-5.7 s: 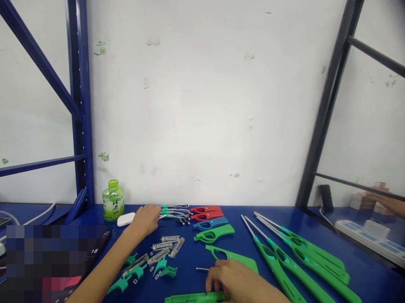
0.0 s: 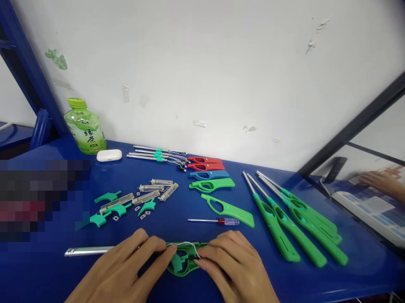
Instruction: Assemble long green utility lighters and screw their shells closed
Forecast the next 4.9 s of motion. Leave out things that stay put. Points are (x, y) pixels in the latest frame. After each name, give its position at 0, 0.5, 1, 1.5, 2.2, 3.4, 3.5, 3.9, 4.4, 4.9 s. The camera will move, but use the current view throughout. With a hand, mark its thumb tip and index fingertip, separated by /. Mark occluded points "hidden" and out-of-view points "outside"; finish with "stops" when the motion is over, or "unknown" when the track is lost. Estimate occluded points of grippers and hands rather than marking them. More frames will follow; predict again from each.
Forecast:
green lighter shell half: (191, 257) (192, 254) (192, 256) (191, 255) (189, 252) (184, 252) (184, 252) (183, 250) (186, 248) (185, 247)
metal lighter nozzle with wires: (108, 250) (108, 253) (108, 252) (106, 252) (106, 253) (88, 260) (88, 260) (89, 265) (79, 285) (79, 285)
right hand: (200, 257)/(196, 257) (199, 265)/(196, 265) (202, 266)/(196, 258) (197, 266)/(193, 255) (190, 272)/(185, 254) (192, 266)/(184, 256) (192, 266)/(184, 255) (191, 265)/(184, 247) (193, 264)/(186, 250) (198, 259)/(187, 247)

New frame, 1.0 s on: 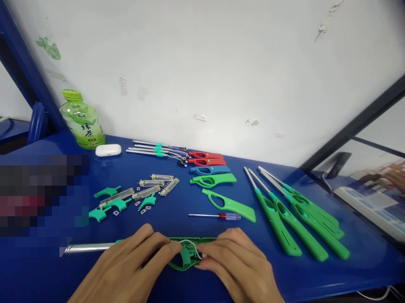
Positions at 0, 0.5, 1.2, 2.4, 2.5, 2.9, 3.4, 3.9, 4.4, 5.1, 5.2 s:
green lighter shell half: (193, 250) (192, 249) (190, 246) (185, 246) (185, 246) (184, 244) (187, 243) (186, 241) (186, 241) (190, 242) (190, 242)
metal lighter nozzle with wires: (108, 247) (106, 247) (106, 247) (88, 254) (88, 254) (89, 259) (79, 279) stops
left hand: (150, 254)/(176, 245) (152, 251)/(179, 242) (152, 251)/(173, 254) (136, 251)/(165, 239) (134, 253)/(165, 240) (131, 263)/(166, 244) (145, 258)/(175, 237) (160, 253)/(178, 236) (160, 256)/(175, 232) (161, 255)/(174, 240) (161, 259)/(173, 238)
right hand: (203, 260)/(197, 252) (198, 260)/(195, 249) (191, 266)/(186, 248) (193, 260)/(185, 250) (193, 260)/(184, 249) (192, 260)/(185, 241) (194, 258)/(187, 244) (199, 254)/(188, 241) (199, 257)/(186, 247) (196, 260)/(184, 252) (196, 259)/(185, 252)

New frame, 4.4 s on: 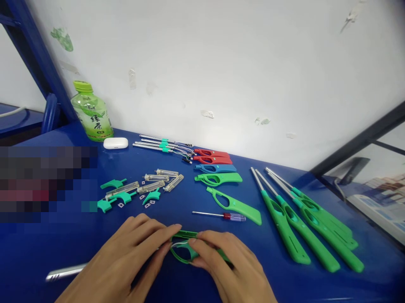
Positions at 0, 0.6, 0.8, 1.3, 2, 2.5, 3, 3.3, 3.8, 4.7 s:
green lighter shell half: (189, 238) (193, 240) (193, 240) (189, 245) (187, 246) (187, 245) (198, 245) stops
metal lighter nozzle with wires: (81, 268) (81, 269) (81, 269) (88, 261) (76, 246) (122, 246) (115, 249) (110, 251) stops
left hand: (163, 251)/(178, 229) (164, 251)/(177, 236) (163, 254)/(176, 234) (157, 240)/(175, 245) (158, 243)/(165, 227) (143, 251)/(157, 247) unknown
right hand: (201, 256)/(189, 245) (198, 258)/(187, 249) (198, 258)/(187, 249) (200, 252)/(188, 244) (197, 255)/(187, 241) (200, 253)/(185, 243) (218, 247)/(214, 247) (214, 247)/(204, 246) (209, 253)/(202, 253) (206, 244)/(198, 251)

